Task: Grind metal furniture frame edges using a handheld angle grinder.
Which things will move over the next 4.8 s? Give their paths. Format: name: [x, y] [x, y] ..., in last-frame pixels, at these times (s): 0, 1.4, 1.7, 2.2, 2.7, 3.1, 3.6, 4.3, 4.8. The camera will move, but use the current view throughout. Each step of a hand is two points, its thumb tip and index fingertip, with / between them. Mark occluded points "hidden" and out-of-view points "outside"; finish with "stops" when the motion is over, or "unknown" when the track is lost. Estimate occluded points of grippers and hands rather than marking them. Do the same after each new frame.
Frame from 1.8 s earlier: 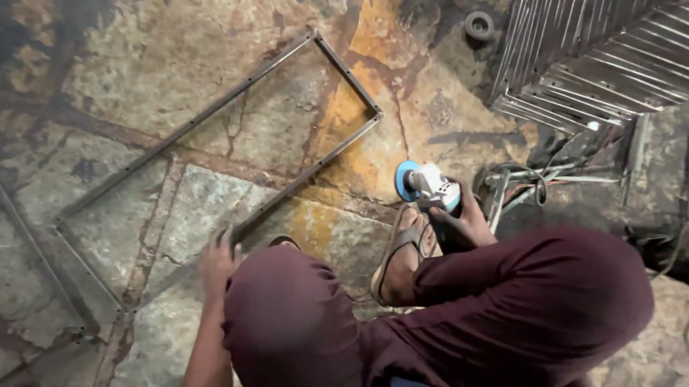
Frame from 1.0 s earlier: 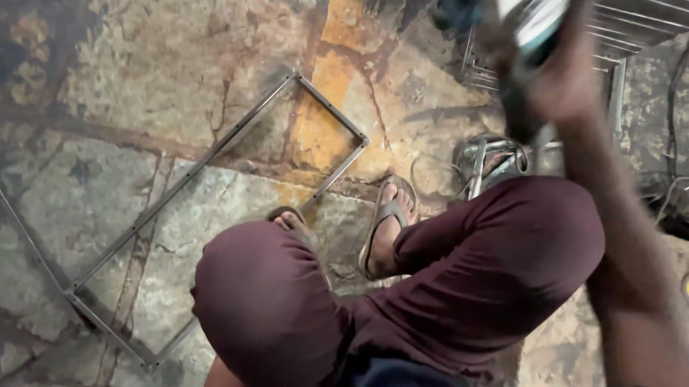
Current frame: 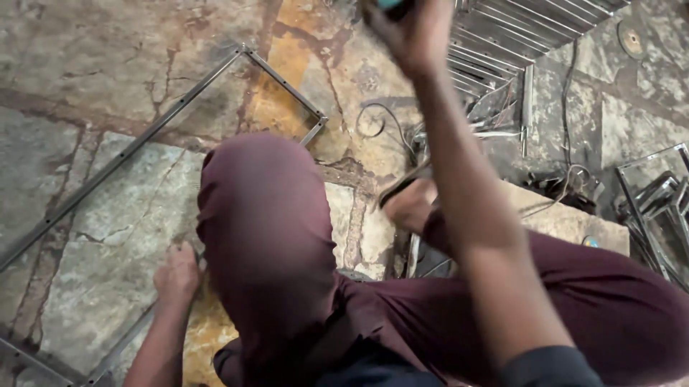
angle grinder with blue disc: hidden [378, 165] [395, 189] [421, 169] [366, 186] [352, 190] [350, 188] [355, 186] [358, 187]
rectangular metal frame: [151, 215] [167, 234] [179, 225] [205, 237] stops
left hand: [200, 261]/[188, 252] [250, 225]/[237, 239] [282, 214]/[273, 221] [395, 251]/[393, 229] [358, 234]/[353, 239] [372, 204]/[378, 200] [368, 203]/[382, 209] [370, 199]/[383, 203] [375, 203]/[385, 202]

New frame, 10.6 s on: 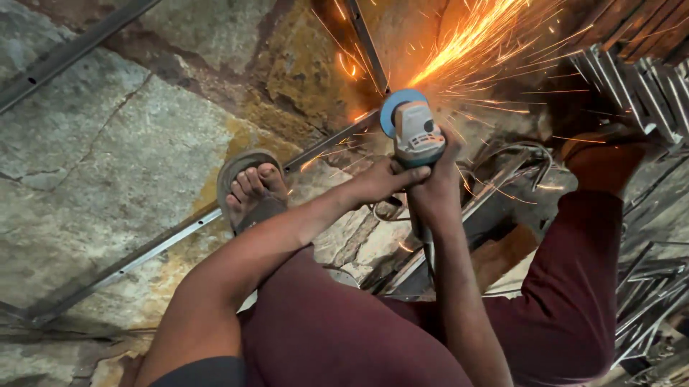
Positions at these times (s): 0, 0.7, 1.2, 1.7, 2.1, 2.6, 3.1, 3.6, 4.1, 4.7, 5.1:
angle grinder with blue disc: [418, 146] [413, 151] [413, 153] [410, 154] [409, 151] [399, 159] [403, 153] [411, 153] [414, 161] [410, 151] [414, 150]
left hand: [424, 172]/[421, 180] [421, 175]/[415, 173] [419, 176]/[416, 173] [418, 177]/[408, 181] [419, 175]/[409, 184] [410, 186]/[417, 173] [409, 179]/[418, 173] [421, 178]/[408, 189] [422, 184]/[411, 188] [422, 179]/[405, 185] [420, 177]/[400, 189]
right hand: [400, 164]/[443, 126] [387, 166]/[437, 130] [388, 168]/[436, 134] [386, 164]/[434, 132] [390, 166]/[429, 130] [382, 173]/[426, 135] [377, 174]/[428, 132] [384, 167]/[437, 133] [388, 167]/[439, 142] [386, 164]/[438, 135] [396, 165]/[449, 134]

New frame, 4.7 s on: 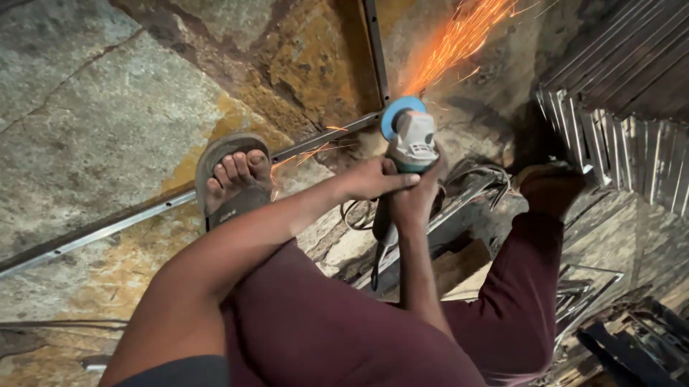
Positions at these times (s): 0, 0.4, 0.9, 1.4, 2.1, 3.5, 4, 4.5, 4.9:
angle grinder with blue disc: [411, 155] [414, 155] [419, 144] [426, 142] [421, 138] [408, 132] [395, 180] [405, 181] [431, 190]
rectangular metal frame: [167, 91] [167, 91] [167, 91] [167, 91] [167, 91] [167, 91] [167, 91] [167, 91] [113, 147]
left hand: [414, 184]/[394, 189] [411, 182]/[389, 192] [410, 175]/[402, 179] [411, 170]/[397, 181] [419, 162]/[405, 171] [418, 153]/[420, 143] [402, 208]/[408, 196] [408, 202]/[411, 188] [288, 161]/[283, 153]
right hand: [388, 163]/[439, 144] [395, 166]/[447, 145] [403, 169]/[453, 140] [410, 159]/[459, 136] [407, 157]/[455, 124] [385, 144]/[435, 111] [385, 201]/[425, 169] [386, 191]/[435, 166] [423, 188]/[464, 171]

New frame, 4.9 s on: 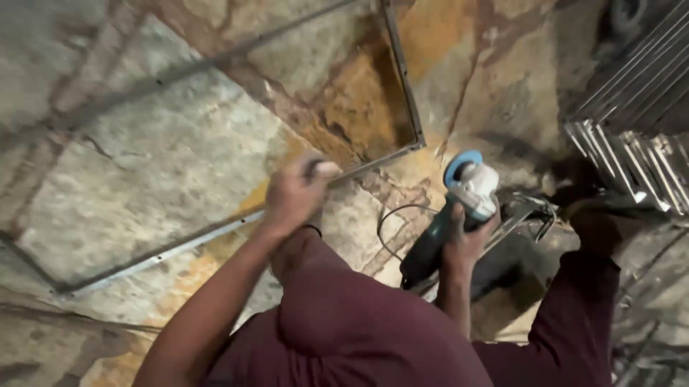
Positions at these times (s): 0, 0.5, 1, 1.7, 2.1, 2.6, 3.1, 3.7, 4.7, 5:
angle grinder with blue disc: [461, 210] [460, 225] [510, 225] [462, 133] [446, 107] [455, 99] [454, 163] [406, 171] [332, 89] [266, 137]
rectangular metal frame: [210, 145] [203, 141] [265, 55] [322, 61] [304, 55] [307, 40] [300, 46] [288, 31] [238, 13] [226, 13]
left hand: [334, 171]/[330, 168] [229, 218]/[240, 193] [272, 188]/[278, 170] [335, 142]/[335, 120] [331, 139]/[337, 117] [329, 136]/[335, 110] [335, 126]/[343, 105] [170, 108]/[145, 84] [161, 109]/[128, 76] [154, 110]/[124, 79]
right hand: [453, 205]/[491, 194] [460, 221]/[495, 214] [511, 217]/[550, 215] [441, 148]/[491, 116] [429, 126]/[475, 86] [427, 117]/[478, 81] [439, 165]/[478, 146] [391, 174]/[430, 144] [323, 109]/[352, 59] [266, 164]/[274, 106]

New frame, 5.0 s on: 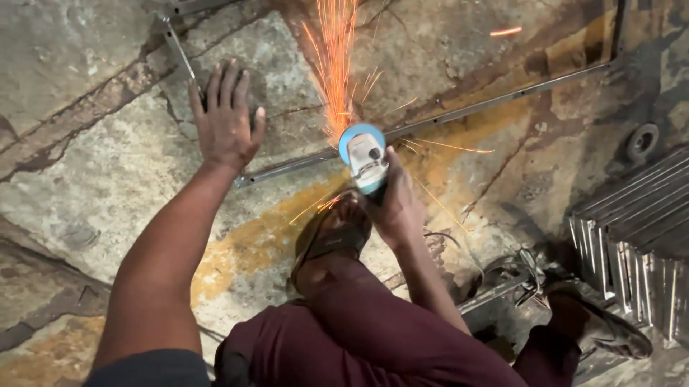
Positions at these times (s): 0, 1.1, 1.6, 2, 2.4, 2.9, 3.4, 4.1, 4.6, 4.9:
angle grinder with blue disc: [370, 174] [480, 264] [475, 291] [481, 300] [487, 305] [480, 309] [474, 315] [497, 324] [503, 327] [501, 316]
rectangular metal frame: [382, 54] [401, 65] [429, 72] [418, 81] [428, 100] [582, 85] [547, 10] outside [436, 61] [418, 75]
left hand: [261, 110]/[244, 73] [282, 118]/[266, 81] [420, 165]/[430, 130] [406, 156]/[390, 131] [471, 164]/[450, 134] [674, 92]/[619, 64] [502, 54]/[511, 23] [337, 64]/[355, 34] [364, 145]/[379, 133] [360, 150]/[368, 136]
right hand: [358, 198]/[392, 151] [462, 269]/[499, 258] [468, 296]/[488, 295] [477, 304]/[492, 298] [494, 306]/[508, 298] [491, 310]/[499, 303] [485, 312]/[497, 314] [505, 323]/[515, 321] [503, 322]/[523, 323] [487, 309]/[522, 315]

